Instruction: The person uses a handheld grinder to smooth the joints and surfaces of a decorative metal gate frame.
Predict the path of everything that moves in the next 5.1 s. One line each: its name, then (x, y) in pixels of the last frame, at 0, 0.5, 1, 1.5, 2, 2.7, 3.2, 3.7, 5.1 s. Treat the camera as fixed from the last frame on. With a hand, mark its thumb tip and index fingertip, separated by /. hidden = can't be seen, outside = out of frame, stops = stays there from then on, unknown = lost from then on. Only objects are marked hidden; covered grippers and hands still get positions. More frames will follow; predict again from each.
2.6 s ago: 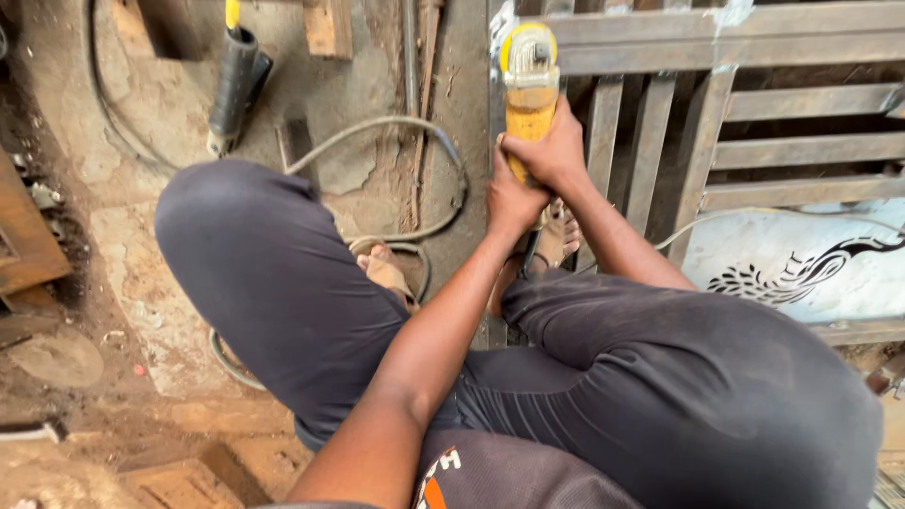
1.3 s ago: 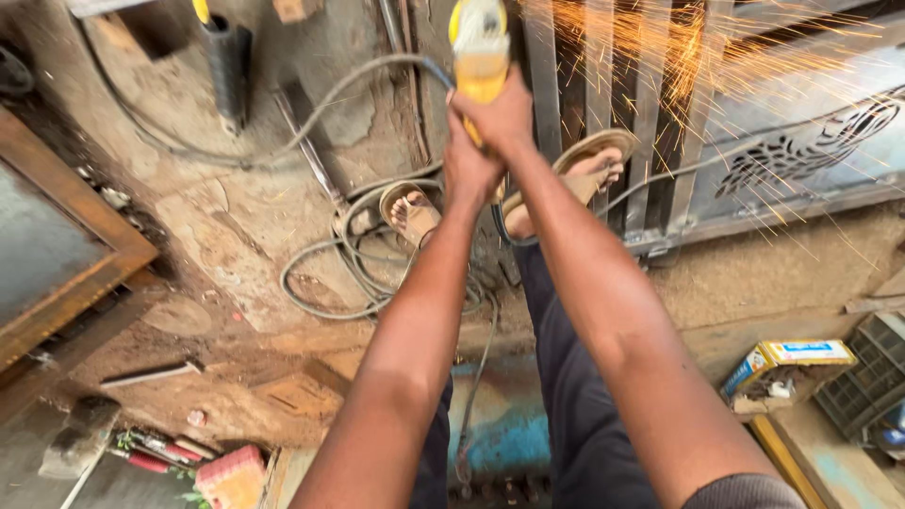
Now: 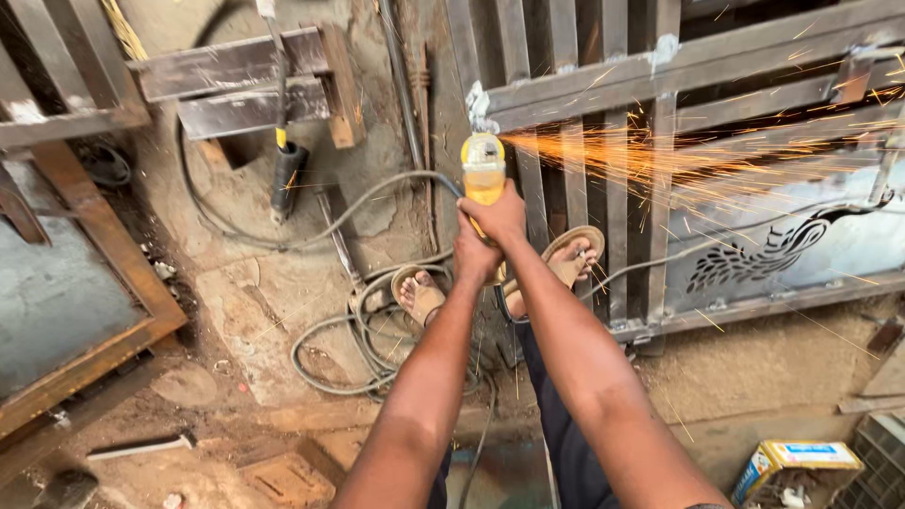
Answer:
yellow angle grinder: (484, 180) (474, 197) (458, 213) (470, 217) (464, 230) (456, 226) (461, 223) (465, 219) (467, 193)
left hand: (512, 237)/(461, 202) (492, 259)/(453, 214) (479, 269)/(431, 223) (483, 273)/(446, 225) (479, 285)/(440, 239) (477, 282)/(431, 239) (484, 276)/(444, 238) (485, 272)/(442, 234) (486, 247)/(436, 211)
right hand: (463, 202)/(494, 190) (593, 196)/(612, 158) (527, 255)/(552, 236) (532, 267)/(563, 254) (530, 272)/(565, 262) (452, 262)/(484, 234) (437, 240)/(462, 227) (442, 233)/(473, 222) (446, 214)/(474, 198)

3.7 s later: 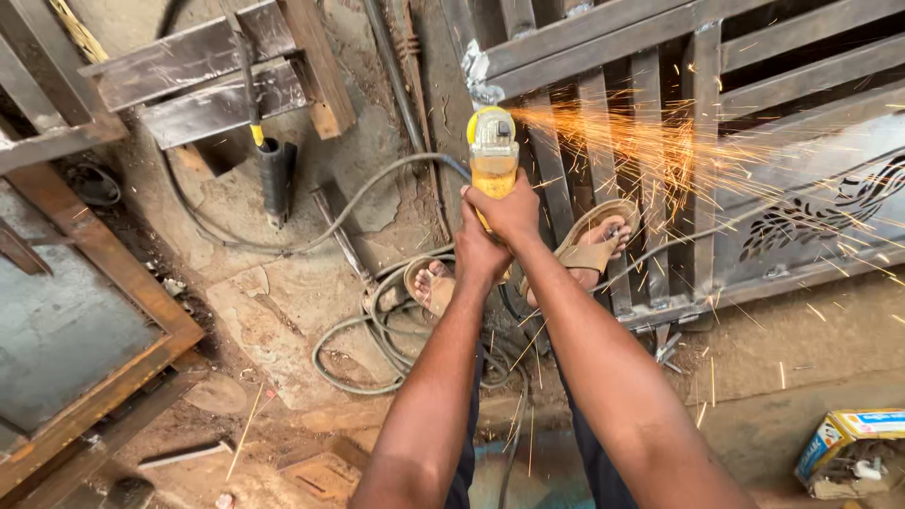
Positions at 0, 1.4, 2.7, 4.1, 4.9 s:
yellow angle grinder: (493, 167) (494, 134) (489, 132) (505, 140) (489, 132)
left hand: (524, 230)/(467, 189) (524, 199)/(457, 161) (524, 205)/(460, 170) (523, 213)/(471, 163) (524, 195)/(484, 165)
right hand: (467, 188)/(502, 172) (469, 163)/(501, 142) (468, 159)/(498, 140) (474, 161)/(514, 144) (463, 160)/(502, 141)

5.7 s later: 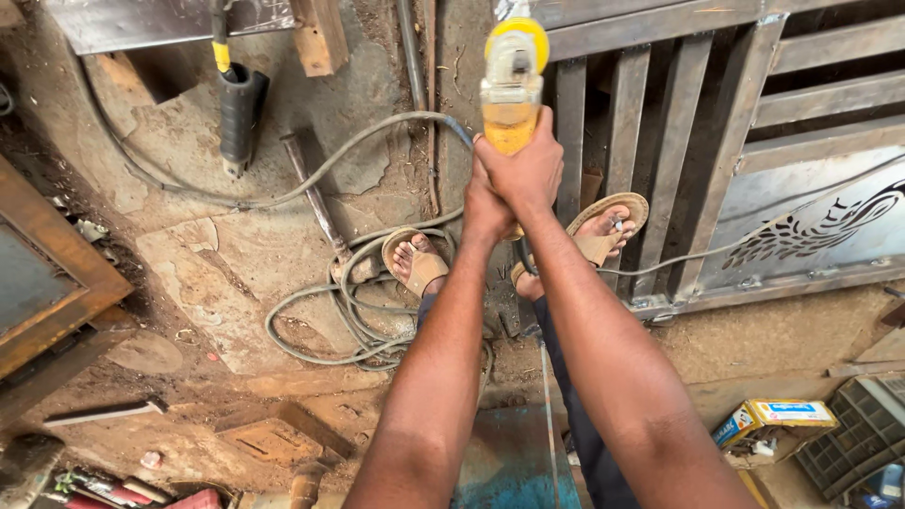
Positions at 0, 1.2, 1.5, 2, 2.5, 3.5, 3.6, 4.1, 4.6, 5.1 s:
yellow angle grinder: (511, 103) (517, 104) (516, 89) (509, 88) (520, 82) (614, 75) (634, 59) (667, 4) (695, 3) (698, 4)
left hand: (540, 176)/(494, 137) (543, 179)/(498, 143) (549, 163)/(501, 128) (537, 164)/(497, 129) (540, 178)/(485, 127) (583, 168)/(553, 92) (617, 153)/(579, 81) (661, 97)/(612, 18) (680, 102)/(640, 29) (687, 87)/(643, 19)
right hand: (480, 136)/(525, 115) (488, 136)/(532, 116) (487, 124)/(531, 100) (479, 130)/(524, 100) (485, 125)/(525, 104) (569, 95)/(590, 86) (589, 80)/(618, 68) (608, 34)/(638, 29) (644, 25)/(678, 16) (639, 20)/(678, 15)

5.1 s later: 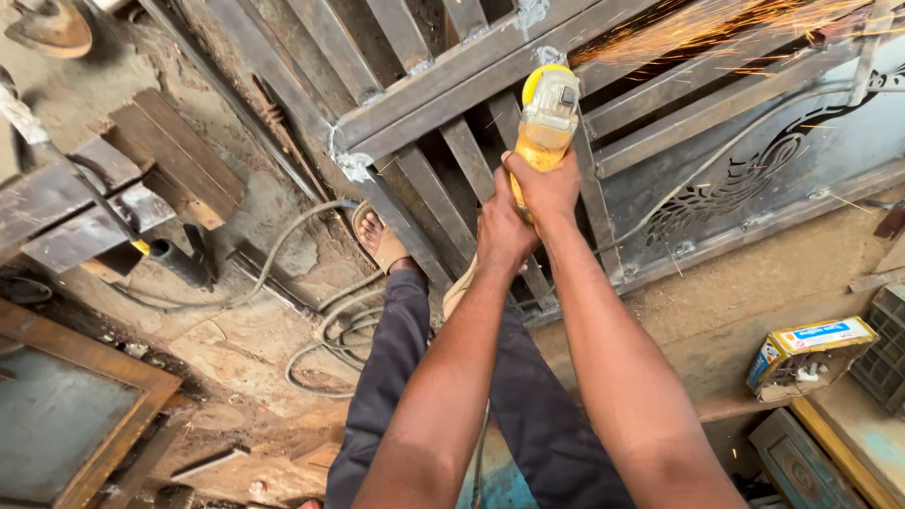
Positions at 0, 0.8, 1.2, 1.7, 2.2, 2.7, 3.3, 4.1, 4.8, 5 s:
yellow angle grinder: (546, 134) (546, 129) (545, 123) (552, 125) (546, 120) (537, 120) (543, 113) (556, 113) (543, 155) (493, 128)
left hand: (551, 201)/(506, 155) (552, 198)/(505, 152) (552, 193)/(503, 149) (556, 194)/(512, 153) (551, 199)/(511, 163) (550, 197)/(499, 152) (563, 188)/(509, 147) (567, 189)/(519, 150) (583, 229)/(517, 197) (546, 202)/(469, 177)
right hand: (506, 153)/(540, 135) (508, 144)/(538, 125) (508, 144)/(535, 123) (514, 139)/(540, 122) (513, 141)/(536, 129) (505, 149)/(536, 128) (512, 139)/(544, 117) (523, 137)/(546, 122) (515, 187)/(541, 159) (468, 176)/(497, 131)

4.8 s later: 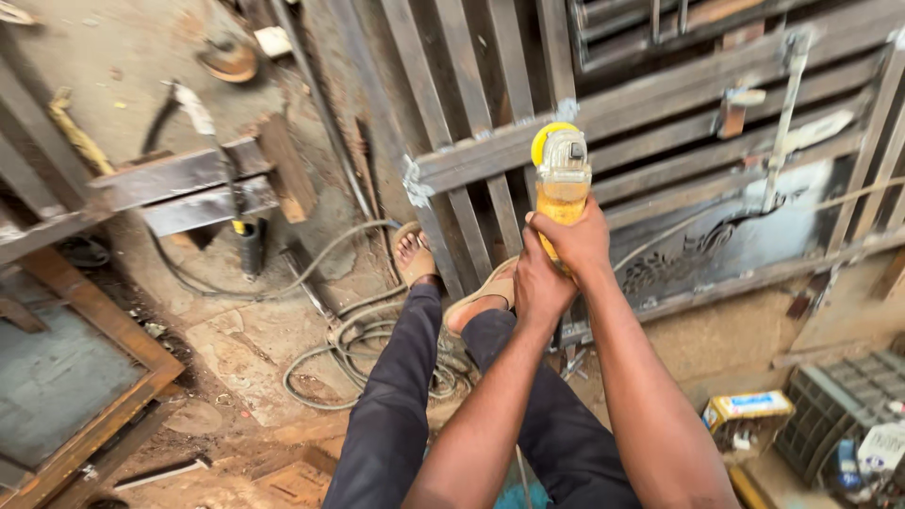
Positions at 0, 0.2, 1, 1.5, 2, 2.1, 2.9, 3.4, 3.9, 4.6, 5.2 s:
yellow angle grinder: (561, 191) (530, 161) (459, 145) (430, 124) (438, 108) (439, 112) (441, 115) (435, 105) (436, 97) (430, 95) (407, 86)
left hand: (585, 259)/(532, 221) (563, 231)/(500, 198) (507, 203)/(441, 181) (484, 179)/(426, 165) (480, 166)/(423, 148) (480, 170)/(422, 149) (481, 175)/(420, 147) (478, 164)/(417, 143) (474, 161)/(419, 137) (472, 161)/(427, 138) (463, 147)/(397, 127)
right hand: (534, 214)/(558, 193) (502, 197)/(531, 164) (443, 189)/(471, 152) (416, 152)/(447, 121) (420, 146)/(447, 118) (421, 145)/(446, 117) (421, 146)/(449, 117) (418, 137)/(443, 109) (416, 130)/(448, 104) (410, 128)/(448, 93) (395, 117)/(426, 84)

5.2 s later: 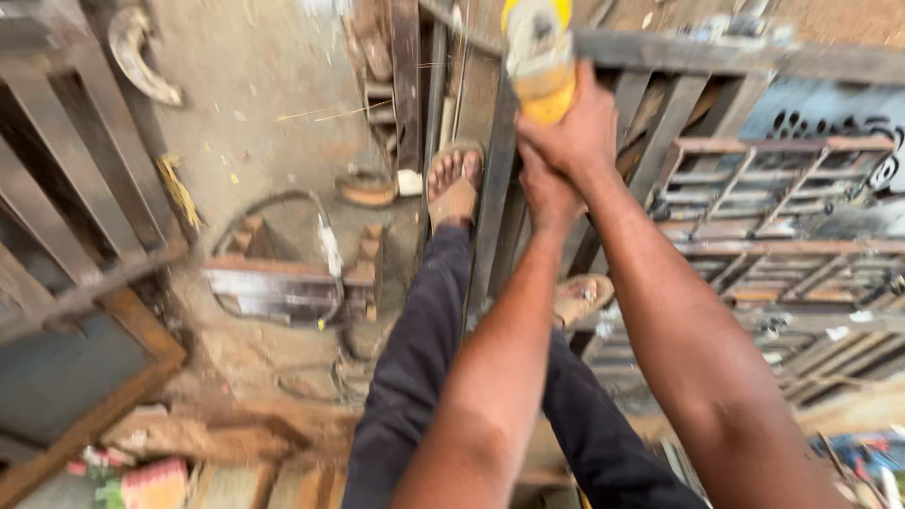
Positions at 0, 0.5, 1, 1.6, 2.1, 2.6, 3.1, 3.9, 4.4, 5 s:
yellow angle grinder: (543, 73) (536, 76) (543, 81) (556, 71) (535, 82) (539, 87) (537, 88) (550, 94) (555, 91) (557, 89)
left hand: (594, 152)/(518, 118) (586, 154)/(533, 120) (575, 163)/(534, 138) (581, 155)/(518, 119) (565, 162)/(506, 136) (575, 161)/(516, 135) (563, 173)/(502, 144) (571, 171)/(521, 144) (581, 176)/(519, 145) (575, 173)/(513, 139)
right hand: (523, 109)/(564, 74) (518, 115)/(564, 74) (515, 124)/(561, 97) (528, 106)/(554, 80) (508, 117)/(532, 90) (513, 119)/(538, 93) (510, 125)/(534, 101) (521, 125)/(537, 108) (525, 126)/(547, 104) (524, 123)/(550, 102)

